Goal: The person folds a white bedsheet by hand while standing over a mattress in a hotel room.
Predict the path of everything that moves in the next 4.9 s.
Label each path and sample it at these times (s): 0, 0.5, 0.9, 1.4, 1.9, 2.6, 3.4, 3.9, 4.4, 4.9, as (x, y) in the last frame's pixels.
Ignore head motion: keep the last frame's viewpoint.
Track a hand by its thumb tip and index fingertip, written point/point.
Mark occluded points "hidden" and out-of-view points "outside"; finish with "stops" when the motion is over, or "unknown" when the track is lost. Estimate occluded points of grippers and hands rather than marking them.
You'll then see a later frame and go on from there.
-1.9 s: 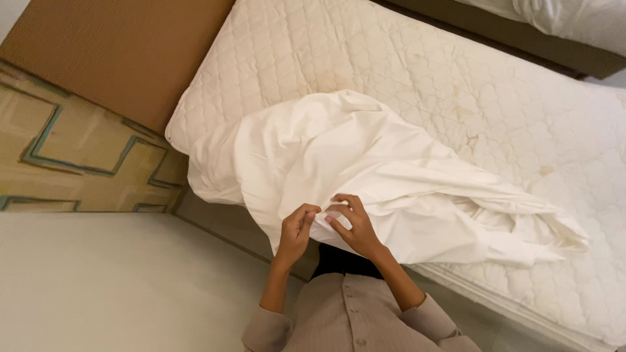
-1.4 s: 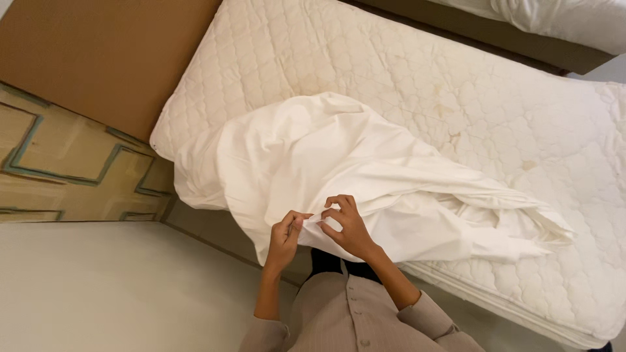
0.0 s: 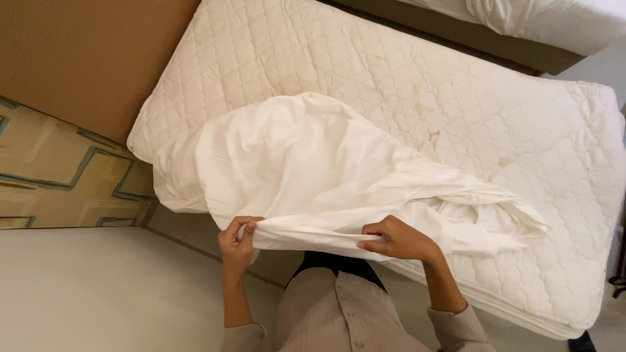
left hand: (251, 221)/(259, 227) (259, 231)/(265, 237) (268, 233)/(273, 240) (257, 218)/(262, 225) (249, 206)/(256, 213) (245, 207)/(251, 213) (332, 228)/(333, 210) (298, 208)/(302, 206) (282, 215)/(289, 218) (277, 218)/(283, 219)
right hand: (362, 244)/(359, 246) (347, 224)/(348, 226) (314, 226)/(311, 223) (312, 232)/(312, 221) (322, 231)/(332, 234) (350, 225)/(359, 232) (332, 225)/(345, 236) (352, 234)/(365, 238) (375, 226)/(383, 234) (348, 213)/(350, 212)

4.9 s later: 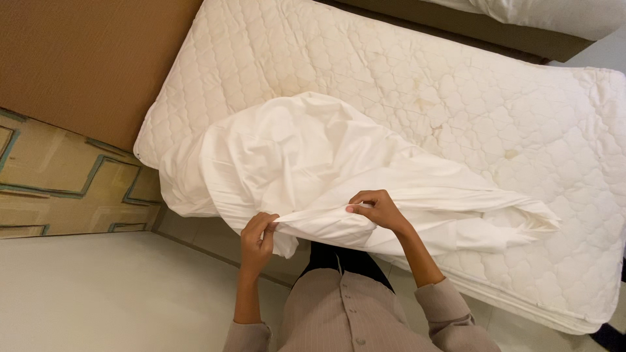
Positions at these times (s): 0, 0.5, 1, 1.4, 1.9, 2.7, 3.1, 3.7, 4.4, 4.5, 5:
white bedsheet: (323, 174) (320, 175) (321, 175) (322, 176) (321, 175) (323, 176) (327, 176) (327, 175) (328, 177) (331, 177) (339, 175)
left hand: (275, 218)/(281, 219) (272, 204)/(277, 204) (272, 207)/(280, 207) (273, 204)/(284, 204) (274, 203)/(282, 203) (300, 214)/(304, 215) (297, 210)/(304, 211) (295, 210)/(302, 210) (322, 220)/(327, 219) (327, 211)/(335, 212) (326, 205)/(327, 201)
right hand: (348, 211)/(349, 210) (369, 214)/(369, 216) (339, 219)/(340, 219) (327, 225)/(330, 220) (341, 221)/(348, 214) (395, 213)/(392, 210) (362, 230)/(362, 221) (363, 215)/(365, 215) (426, 228)/(433, 230) (430, 230)/(436, 232) (395, 232)/(395, 228)

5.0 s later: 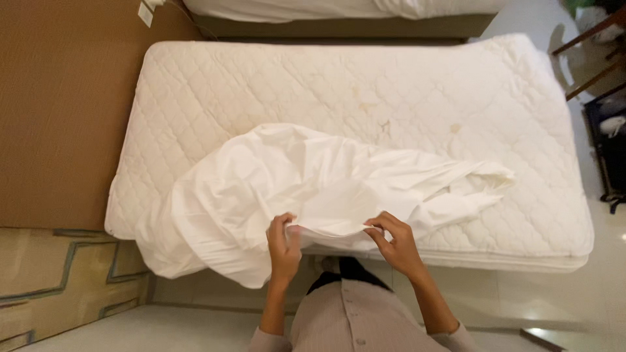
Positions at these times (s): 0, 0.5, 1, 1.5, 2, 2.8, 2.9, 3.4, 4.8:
white bedsheet: (298, 193) (309, 197) (346, 197) (336, 201) (328, 198) (325, 199) (326, 199) (328, 200) (332, 197)
left hand: (294, 224)/(296, 220) (347, 230)/(352, 229) (387, 227)/(397, 225) (363, 232)/(372, 227) (345, 227)/(353, 225) (344, 237)/(351, 239) (344, 235)/(352, 236) (350, 236)/(357, 238) (313, 230)/(318, 232)
right hand: (364, 229)/(362, 225) (361, 237)/(363, 226) (410, 228)/(413, 224) (383, 206)/(386, 208) (377, 224)/(367, 219) (383, 224)/(380, 223) (382, 229)/(375, 233) (369, 247)/(367, 244) (445, 218)/(447, 233)

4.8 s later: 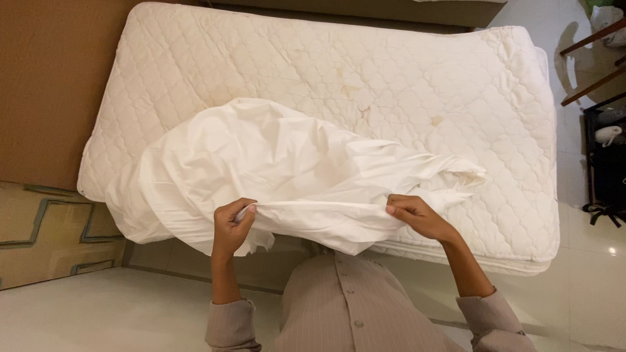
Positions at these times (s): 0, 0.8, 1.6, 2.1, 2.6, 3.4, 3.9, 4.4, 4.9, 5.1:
left hand: (253, 206)/(259, 209) (235, 202)/(240, 202) (241, 203)/(252, 201) (245, 203)/(254, 217) (330, 226)/(314, 180) (349, 218)/(353, 218) (342, 223)/(347, 223) (338, 221)/(344, 221) (308, 212)/(312, 210) (303, 212)/(306, 210)
right hand: (390, 208)/(390, 223) (384, 242)/(396, 243) (394, 212)/(403, 222) (382, 215)/(377, 220) (375, 205)/(370, 212) (360, 212)/(354, 206) (343, 227)/(345, 219) (377, 241)/(396, 241) (431, 253)/(435, 249) (444, 251)/(450, 253)

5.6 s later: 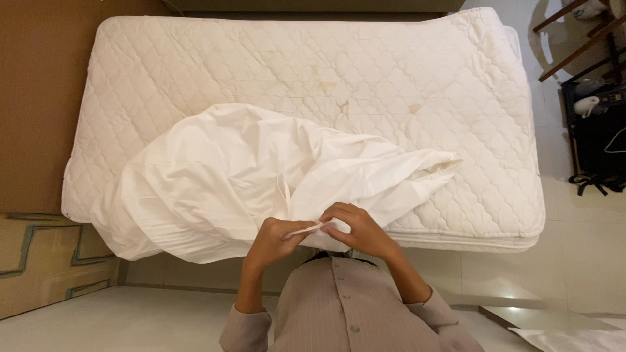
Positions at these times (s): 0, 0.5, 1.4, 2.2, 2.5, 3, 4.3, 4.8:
left hand: (311, 231)/(317, 226) (304, 213)/(309, 212) (306, 212)/(306, 214) (309, 210)/(310, 211) (275, 174)/(272, 174) (265, 129)/(264, 131) (248, 163)/(252, 168) (203, 169)/(206, 175)
right hand: (323, 229)/(319, 224) (317, 213)/(313, 215) (320, 208)/(321, 209) (359, 184)/(365, 184) (378, 191)/(379, 190) (335, 226)/(328, 220) (279, 200)/(293, 199) (353, 201)/(354, 199)

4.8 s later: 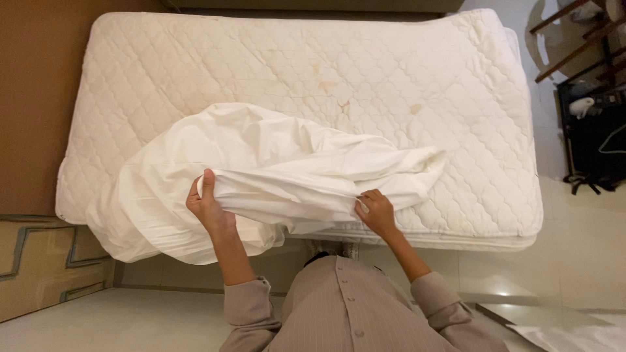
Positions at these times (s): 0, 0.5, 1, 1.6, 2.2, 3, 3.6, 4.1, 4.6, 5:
white bedsheet: (262, 181) (266, 182) (270, 181) (289, 181) (275, 182) (285, 184) (281, 184) (259, 181) (239, 185) (231, 186)
left hand: (208, 171)/(211, 177) (202, 184)/(203, 189) (201, 192)/(201, 194) (308, 193)/(309, 194) (384, 208)/(383, 208) (265, 229)/(269, 209) (302, 194)/(303, 191) (234, 217)/(221, 212) (222, 208)/(218, 209) (221, 213)/(214, 207)
right hand: (356, 203)/(357, 200) (392, 200)/(393, 193) (417, 191)/(431, 173) (549, 153)/(541, 157) (385, 189)/(382, 208) (496, 131)/(489, 162) (328, 189)/(316, 188) (382, 138)/(371, 133) (243, 216)/(228, 191) (234, 208)/(234, 201)

